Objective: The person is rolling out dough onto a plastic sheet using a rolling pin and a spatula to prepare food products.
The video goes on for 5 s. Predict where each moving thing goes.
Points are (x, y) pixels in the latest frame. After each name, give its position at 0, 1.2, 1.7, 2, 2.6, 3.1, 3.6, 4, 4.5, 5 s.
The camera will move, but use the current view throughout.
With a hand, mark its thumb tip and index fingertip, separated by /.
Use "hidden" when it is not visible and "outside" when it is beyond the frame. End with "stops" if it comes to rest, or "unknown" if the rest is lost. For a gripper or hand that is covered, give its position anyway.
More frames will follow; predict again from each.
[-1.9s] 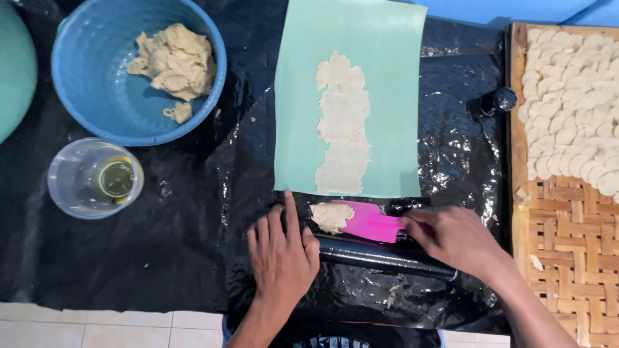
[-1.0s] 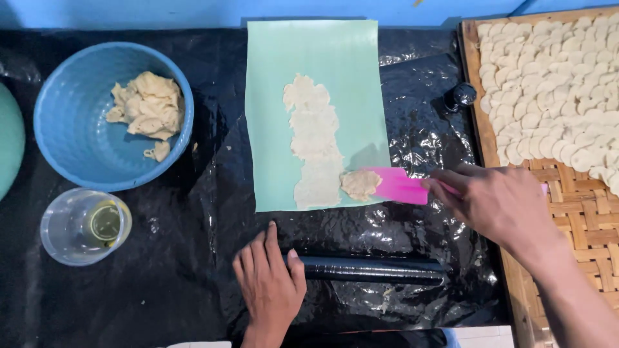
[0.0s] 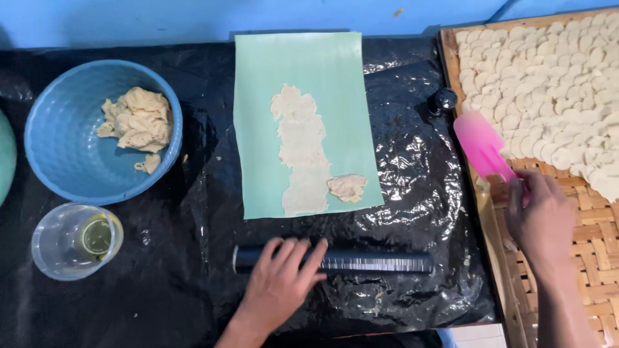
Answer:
pink spatula: (498, 166) (485, 166) stops
black rolling pin: (333, 260) (329, 202) (328, 209) (324, 199) (323, 167) (327, 154) (321, 194) (317, 182) (318, 174) (317, 182)
left hand: (323, 278)/(322, 242) (313, 218)/(316, 191) (314, 226)/(319, 195) (330, 207)/(306, 170) (318, 131)/(290, 96) (325, 174)/(317, 141) (324, 208)/(318, 179) (330, 176)/(304, 142) (328, 169)/(300, 136) (332, 182)/(304, 150)
right hand: (515, 179)/(518, 180) (367, 220)/(376, 182) (370, 222)/(370, 186) (363, 198)/(367, 160) (367, 117)/(377, 87) (385, 72)/(390, 64) (366, 181)/(373, 154) (358, 154)/(361, 122) (353, 153)/(356, 120) (353, 164)/(359, 130)

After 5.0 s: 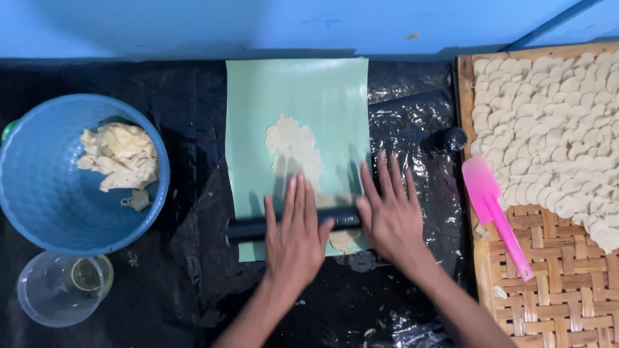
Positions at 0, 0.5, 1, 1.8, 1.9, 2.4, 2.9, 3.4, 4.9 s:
pink spatula: (494, 212) (494, 212) (494, 212) (494, 212) (494, 212) (494, 212) (494, 212) (494, 215) (398, 256)
black rolling pin: (317, 221) (318, 182) (316, 209) (317, 241) (321, 225) (319, 254) (320, 287) (320, 313) (321, 300)
left hand: (333, 220)/(306, 183) (330, 141)/(310, 110) (319, 226)/(314, 197) (324, 248)/(308, 207) (329, 217)/(308, 179) (320, 270)/(307, 232) (320, 318)/(306, 281) (334, 324)/(309, 279) (286, 272)/(254, 242)
right hand: (357, 201)/(366, 164) (370, 106)/(381, 78) (367, 158)/(375, 136) (359, 223)/(381, 185) (363, 190)/(384, 153) (361, 247)/(384, 210) (365, 309)/(376, 274) (495, 246)/(511, 238) (432, 279)/(402, 244)

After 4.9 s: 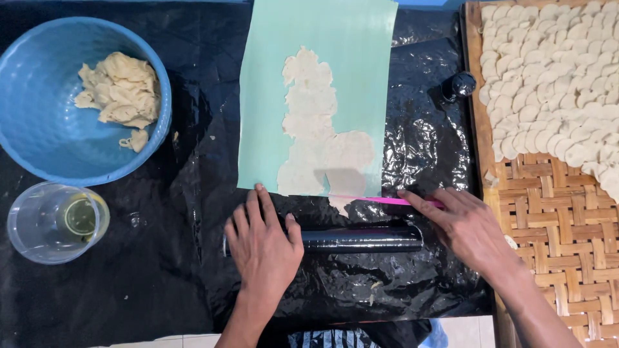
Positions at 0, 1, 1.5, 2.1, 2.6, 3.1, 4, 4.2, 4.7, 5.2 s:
pink spatula: (401, 202) (336, 221) (354, 184) (328, 189) (348, 169) (493, 128) stops
black rolling pin: (323, 241) (323, 241) (323, 241) (323, 241) (337, 255) (322, 201) (318, 165) (318, 188) (323, 162) (316, 204)
left hand: (289, 217)/(257, 187) (297, 222)/(261, 186) (289, 225)/(261, 189) (290, 226)/(262, 191) (326, 272)/(319, 237) (312, 221)/(307, 186) (314, 139)/(294, 99) (314, 184)/(296, 145) (319, 132)/(295, 94) (311, 226)/(296, 189)
right hand: (436, 224)/(406, 189) (360, 220)/(350, 208) (368, 198)/(357, 189) (347, 200)/(339, 184) (352, 191)/(353, 170) (497, 148)/(525, 137) (364, 129)/(379, 90) (361, 178)/(380, 137) (367, 127)/(387, 90) (361, 217)/(382, 183)

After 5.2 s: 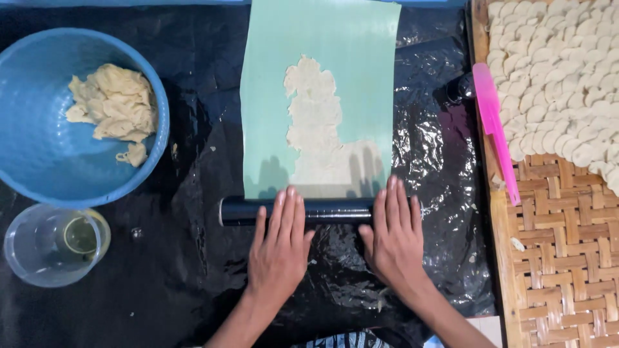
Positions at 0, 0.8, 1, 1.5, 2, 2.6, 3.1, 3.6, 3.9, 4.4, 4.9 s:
pink spatula: (494, 130) (494, 130) (494, 130) (494, 130) (494, 130) (494, 130) (494, 130) (494, 130) (493, 133) (396, 228) (410, 233)
black rolling pin: (317, 211) (329, 195) (328, 188) (326, 195) (330, 145) (331, 176) (326, 209) (329, 250) (326, 262) (329, 259) (329, 257)
left hand: (313, 233)/(297, 196) (313, 208)/(314, 177) (332, 197)/(309, 150) (332, 206)/(309, 168) (336, 99)/(303, 53) (324, 136)/(292, 90) (321, 207)/(299, 169) (319, 271)/(304, 248) (318, 279)/(300, 269) (319, 270)/(301, 265) (321, 268)/(302, 264)
right hand: (363, 223)/(384, 188) (376, 201)/(388, 166) (371, 187)/(389, 145) (368, 202)/(390, 161) (379, 89)/(393, 53) (378, 149)/(404, 111) (361, 204)/(387, 163) (422, 250)/(434, 224) (498, 160)/(511, 153) (439, 246)/(427, 224) (453, 240)/(418, 224)

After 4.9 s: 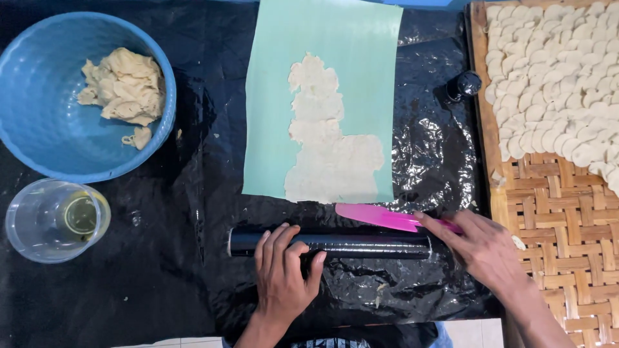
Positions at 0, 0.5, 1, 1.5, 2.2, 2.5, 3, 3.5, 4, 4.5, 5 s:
pink spatula: (411, 222) (407, 217) (415, 217) (407, 208) (412, 210) (406, 214) (403, 210) (407, 216) (327, 237) (397, 183) (345, 158)
black rolling pin: (330, 244) (331, 241) (323, 225) (322, 226) (322, 226) (322, 226) (322, 226) (322, 226) (321, 251) (316, 262) (316, 260)
green plastic sheet: (321, 99) (321, 99) (330, 90) stops
left hand: (322, 254)/(303, 249) (324, 244)/(299, 223) (311, 212)/(275, 179) (310, 209)/(278, 176) (309, 210)/(276, 177) (309, 210)/(276, 177) (310, 210)/(278, 176) (311, 213)/(279, 177) (312, 260)/(285, 235) (304, 267)/(281, 247) (305, 265)/(280, 244)
right hand: (453, 231)/(418, 213) (451, 227)/(418, 209) (448, 236)/(425, 211) (459, 228)/(418, 201) (457, 226)/(424, 206) (463, 226)/(420, 208) (464, 227)/(417, 205) (446, 234)/(436, 215) (356, 222)/(346, 202) (389, 199)/(386, 185) (356, 186)/(354, 175)

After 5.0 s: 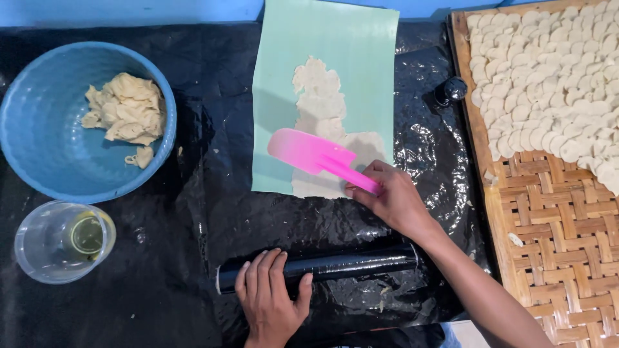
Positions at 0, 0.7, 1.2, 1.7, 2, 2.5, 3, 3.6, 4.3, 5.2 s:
pink spatula: (339, 166) (338, 164) (336, 159) (370, 142) (364, 149) (362, 188) (443, 145) (402, 151) (386, 176) (147, 122)
black rolling pin: (317, 268) (324, 262) (327, 260) (311, 212) (318, 187) (316, 200) (318, 240) (230, 208) (197, 198) (206, 216)
green plastic sheet: (324, 100) (324, 100) (324, 100) (324, 100) (324, 100) (324, 100) (324, 100) (320, 110) (318, 177) (283, 185)
small piece of dough: (364, 153) (364, 153) (364, 153) (364, 153) (364, 153) (364, 153) (364, 153) (355, 170) (362, 236) hidden
left hand: (307, 273)/(281, 255) (327, 279)/(324, 248) (330, 277)/(327, 245) (326, 228)/(324, 197) (326, 202)/(322, 169) (326, 232)/(316, 193) (317, 253)/(307, 227) (241, 225)/(209, 212) (215, 203)/(176, 186) (146, 179)/(156, 179)
right hand: (351, 193)/(348, 183) (352, 189)/(353, 183) (357, 190)/(347, 183) (393, 176)/(390, 167) (388, 169)/(395, 166) (389, 202)/(396, 198) (443, 174)/(449, 184) (389, 187)/(395, 176) (407, 208)/(377, 205) (178, 129)/(110, 100)

